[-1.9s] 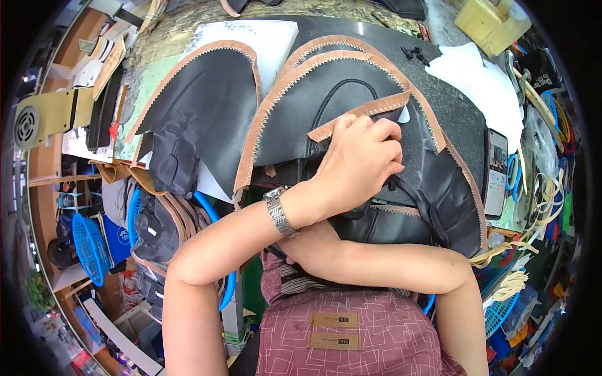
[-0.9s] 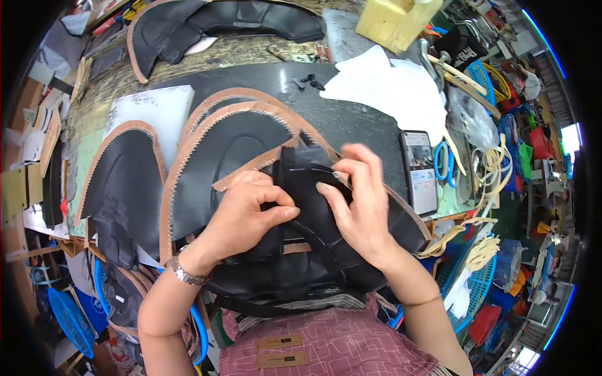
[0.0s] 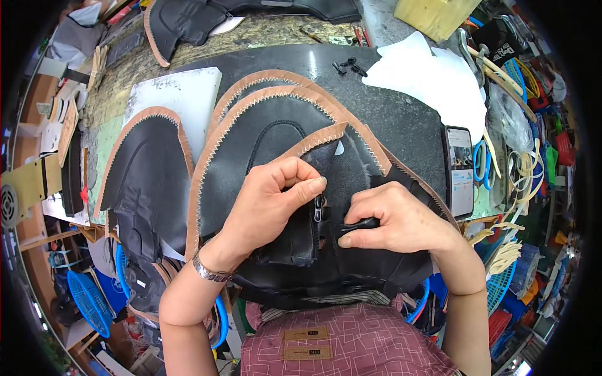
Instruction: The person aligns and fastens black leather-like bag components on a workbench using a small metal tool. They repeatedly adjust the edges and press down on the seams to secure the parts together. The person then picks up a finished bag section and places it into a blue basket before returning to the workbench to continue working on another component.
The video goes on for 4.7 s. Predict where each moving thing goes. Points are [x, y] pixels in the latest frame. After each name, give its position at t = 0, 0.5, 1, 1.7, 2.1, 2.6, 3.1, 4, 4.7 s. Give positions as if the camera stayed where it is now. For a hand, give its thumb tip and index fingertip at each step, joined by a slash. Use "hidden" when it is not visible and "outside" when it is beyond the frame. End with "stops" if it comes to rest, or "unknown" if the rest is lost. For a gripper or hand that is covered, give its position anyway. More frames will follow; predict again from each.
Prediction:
left hand: [322, 183]/[317, 187] [324, 192]/[313, 194] [324, 201]/[317, 197] [315, 192]/[307, 193] [324, 196]/[315, 196] [328, 187]/[320, 188] [327, 176]/[317, 178] [328, 182]/[320, 177] [335, 182]/[322, 183]
right hand: [346, 243]/[350, 227] [341, 232]/[345, 217] [334, 220]/[347, 209] [330, 232]/[326, 219] [332, 232]/[328, 217] [343, 213]/[338, 200] [338, 228]/[335, 220] [339, 219]/[337, 209] [336, 195]/[341, 191]

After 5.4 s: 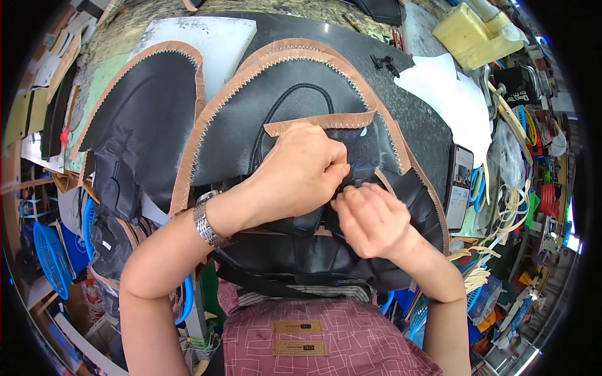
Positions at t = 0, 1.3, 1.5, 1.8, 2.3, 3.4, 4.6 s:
black leather boot upper with tan trim: [301, 155] [300, 159] [297, 155] [290, 167] outside outside outside
black leather boot upper with tan trim: [419, 193] [419, 193] [419, 193] [404, 211] [495, 45] outside outside
black leather boot upper with tan trim: [143, 122] [143, 122] [143, 122] [143, 122] [143, 122] [122, 134] [293, 140]
smartphone: [459, 187] [459, 187] [459, 187] [459, 187] [459, 187] [509, 177] [508, 202]
left hand: [344, 172]/[334, 170] [345, 161]/[334, 159] [349, 163]/[347, 146] [287, 242]/[304, 223] outside [172, 154]/[155, 116] [319, 149]/[316, 141]
right hand: [343, 206]/[344, 196] [362, 236]/[372, 217] [409, 209]/[438, 171] [378, 249]/[407, 180] unknown

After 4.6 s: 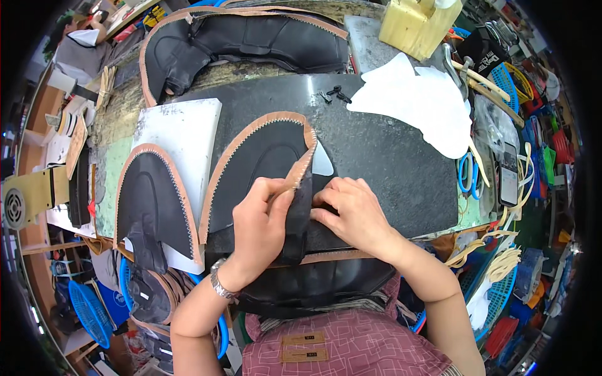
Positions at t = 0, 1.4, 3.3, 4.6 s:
small black zipper slider: [332, 93] [309, 199] [310, 213] hidden
left hand: [288, 194]/[285, 187] [294, 222]/[298, 190] unknown
right hand: [316, 215]/[321, 204] [324, 201]/[324, 191] [326, 211]/[335, 171] [256, 288]/[245, 274]

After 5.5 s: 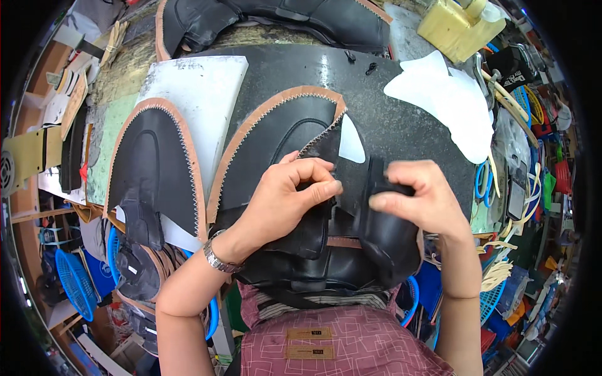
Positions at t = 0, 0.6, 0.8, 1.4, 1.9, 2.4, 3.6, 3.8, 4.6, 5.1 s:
small black zipper slider: hidden [332, 200] [333, 203] [333, 205] [334, 206] [332, 208] hidden hidden hidden [333, 216]
right hand: [369, 206]/[380, 195] [346, 237]/[367, 226] [344, 229]/[368, 220] [346, 224]/[356, 213] [341, 222]/[337, 213] [346, 219]/[344, 208] [341, 210]/[347, 203] [341, 214]/[344, 202] [343, 215]/[345, 205] [339, 223]/[343, 219]

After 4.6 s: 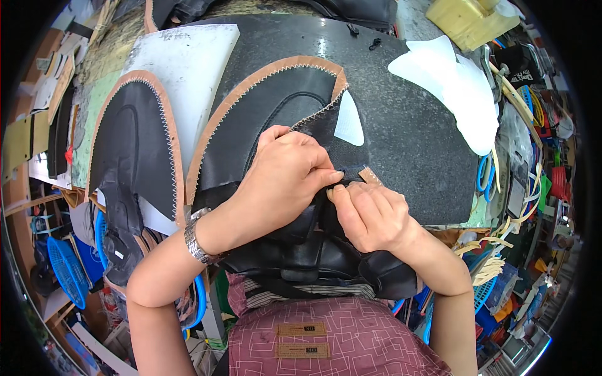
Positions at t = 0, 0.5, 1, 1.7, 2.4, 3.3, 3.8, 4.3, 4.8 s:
black leather boot upper with tan trim: [280, 167] [281, 169] [281, 169] [281, 170] [282, 171] [287, 171] [290, 156] [295, 155] [294, 149]
left hand: [330, 176]/[319, 175] [329, 179]/[317, 179] [329, 178]/[316, 178] [328, 181]/[320, 181] [331, 183]/[323, 182] [348, 180]/[342, 179] [349, 149]/[342, 149] [355, 136]/[345, 130] [349, 129]/[331, 131]
right hand: [339, 199]/[341, 189] [334, 208]/[338, 204] [337, 202]/[340, 193] [335, 216]/[337, 208] [338, 203]/[342, 200] [345, 216]/[356, 214] [346, 171]/[362, 173] [351, 159]/[363, 156] [353, 148]/[362, 147]

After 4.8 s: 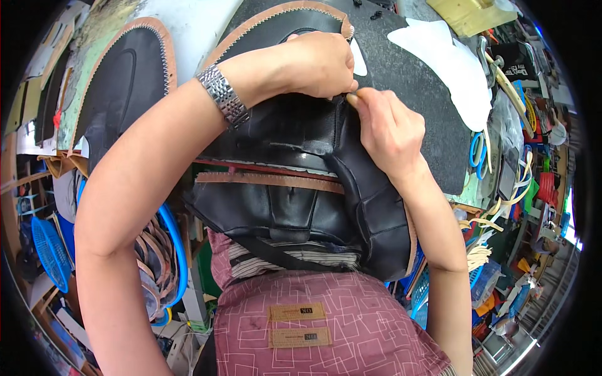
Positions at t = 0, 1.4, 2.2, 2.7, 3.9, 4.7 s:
black leather boot upper with tan trim: [292, 99] [307, 117] [296, 107] [294, 107] [288, 106] [297, 99]
small black zipper slider: hidden [347, 104] [322, 118] hidden [341, 125] hidden
left hand: [348, 85]/[330, 86] [347, 86]/[326, 91] [326, 96]/[323, 93] [321, 98]/[323, 93] [342, 107]/[330, 104] [324, 99]/[322, 95]
right hand: [352, 99]/[362, 98] [358, 116]/[362, 109] [351, 141]/[358, 132] [335, 117]/[343, 102] [351, 145]/[353, 121] [347, 132]/[356, 103]

